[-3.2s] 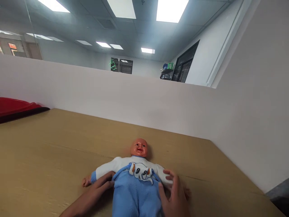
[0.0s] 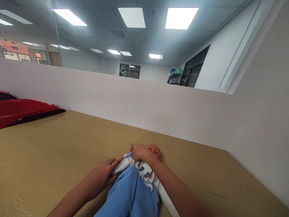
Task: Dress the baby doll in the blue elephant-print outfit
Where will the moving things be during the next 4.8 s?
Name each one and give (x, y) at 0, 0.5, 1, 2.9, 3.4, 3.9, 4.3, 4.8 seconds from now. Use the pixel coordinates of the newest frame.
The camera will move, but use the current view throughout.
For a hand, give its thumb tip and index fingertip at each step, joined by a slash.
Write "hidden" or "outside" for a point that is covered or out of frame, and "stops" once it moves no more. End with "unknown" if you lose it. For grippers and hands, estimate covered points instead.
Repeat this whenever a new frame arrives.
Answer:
baby doll in white top: (142, 169) (143, 169) (139, 168) (154, 172) (157, 171) (158, 172) (156, 174) (153, 175)
blue elephant-print overalls: (133, 193) (132, 194) (128, 193) (145, 188) (147, 187) (148, 187) (157, 204) (159, 208)
left hand: (118, 175)/(125, 163) (117, 170)/(123, 159) (112, 164)/(111, 164) (190, 211)/(192, 212) (198, 215)/outside (195, 210)/(201, 214) (187, 193)/(187, 187) (179, 186)/(177, 186)

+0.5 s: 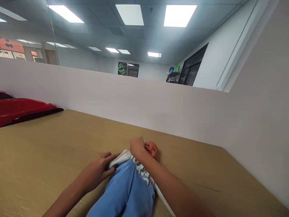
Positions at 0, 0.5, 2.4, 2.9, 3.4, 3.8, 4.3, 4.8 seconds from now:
baby doll in white top: (140, 166) (136, 165) (151, 168) (153, 168) (155, 169) (152, 170) (150, 171) (148, 171)
blue elephant-print overalls: (129, 190) (125, 189) (142, 184) (144, 183) (144, 183) (153, 198) (155, 202) (157, 198)
left hand: (114, 167)/(121, 157) (109, 162)/(108, 162) (184, 204)/(186, 205) (192, 207)/(196, 209) (188, 202)/(194, 206) (182, 187)/(181, 182) (175, 181)/(173, 181) (170, 173)/(170, 171)

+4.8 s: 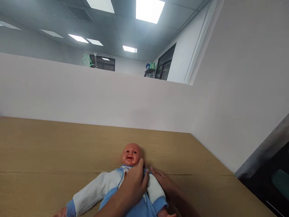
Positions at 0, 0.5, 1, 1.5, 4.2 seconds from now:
baby doll in white top: (123, 177) (124, 176) (123, 177) (125, 179) (111, 171)
blue elephant-print overalls: (133, 206) (138, 203) (135, 214) outside (91, 207)
left hand: (146, 172)/(147, 171) (146, 170)/(147, 168) (143, 171)/(146, 169) (140, 171)/(144, 168) (102, 149)/(103, 149)
right hand: (153, 167)/(146, 174) (147, 171)/(147, 175) (147, 168)/(148, 170) (145, 170)/(142, 169) (118, 198)/(122, 200)

